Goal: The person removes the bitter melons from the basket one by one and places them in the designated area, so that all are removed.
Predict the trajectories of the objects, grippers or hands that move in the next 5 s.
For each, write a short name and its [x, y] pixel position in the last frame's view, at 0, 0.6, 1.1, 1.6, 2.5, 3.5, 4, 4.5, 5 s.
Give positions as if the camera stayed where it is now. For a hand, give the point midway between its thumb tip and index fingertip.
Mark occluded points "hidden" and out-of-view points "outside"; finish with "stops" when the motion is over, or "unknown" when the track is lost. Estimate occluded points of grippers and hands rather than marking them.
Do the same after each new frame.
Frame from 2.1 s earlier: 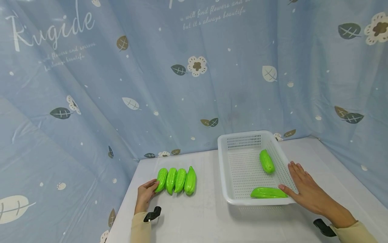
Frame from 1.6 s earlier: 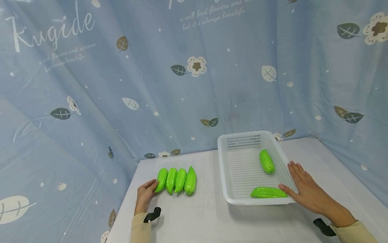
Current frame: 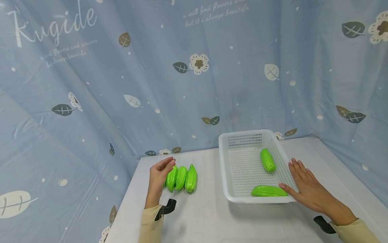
green bitter melon: [269, 191] [269, 191] [269, 191] [269, 191] [269, 191] [269, 191] [268, 191] [265, 187] [258, 177]
left hand: [172, 161] [207, 163] [233, 159] [251, 159] [264, 173] [268, 190] [267, 191] [262, 186] [254, 179]

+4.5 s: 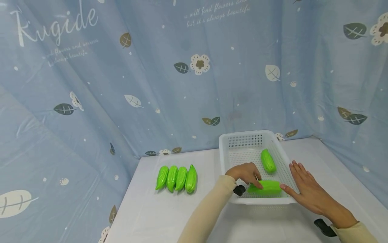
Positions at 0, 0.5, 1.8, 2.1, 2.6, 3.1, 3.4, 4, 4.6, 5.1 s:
green bitter melon: [266, 188] [259, 178] [238, 162] [232, 160] [220, 158] [205, 157] [196, 157] [176, 157] [163, 162] [155, 165]
left hand: [263, 187] [254, 180] [233, 163] [226, 161] [215, 159] [199, 159] [190, 159] [169, 160] [155, 164] [147, 169]

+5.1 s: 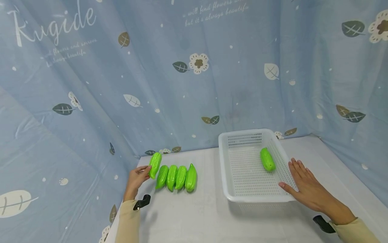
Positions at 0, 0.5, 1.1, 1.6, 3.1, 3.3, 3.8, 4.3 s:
green bitter melon: [155, 165] [152, 169] [153, 173] [154, 175] stops
left hand: [147, 168] [145, 172] [145, 177] [146, 178] [145, 179] [142, 178] [142, 169] [158, 155]

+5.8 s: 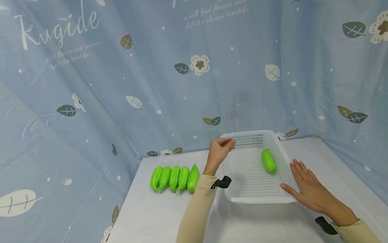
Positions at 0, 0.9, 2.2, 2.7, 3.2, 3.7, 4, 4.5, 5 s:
left hand: [235, 141] [256, 150] [265, 158] [270, 164] [269, 166] [268, 167] [268, 166] [269, 164] [269, 161]

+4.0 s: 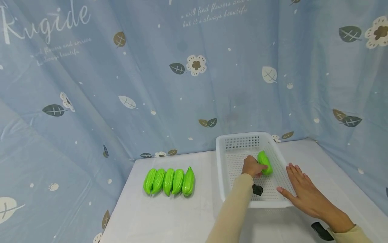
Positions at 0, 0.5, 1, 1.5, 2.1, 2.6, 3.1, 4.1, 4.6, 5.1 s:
green bitter melon: [265, 163] [264, 162] [265, 161] [260, 156] [250, 152] [242, 152] [231, 152] [210, 159] [204, 165] [200, 170]
left hand: [264, 168] [265, 167] [265, 163] [259, 159] [248, 155] [238, 154] [227, 154] [206, 161] [199, 167] [195, 173]

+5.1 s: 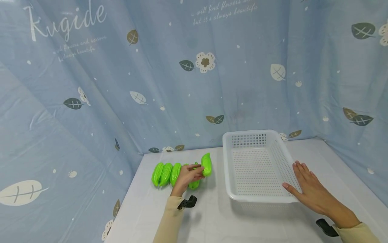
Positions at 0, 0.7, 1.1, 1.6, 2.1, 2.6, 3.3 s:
green bitter melon: [207, 165] [205, 171] [205, 173] [205, 175] [206, 176] [206, 177] hidden
left hand: [201, 167] [201, 174] [201, 177] [202, 179] stops

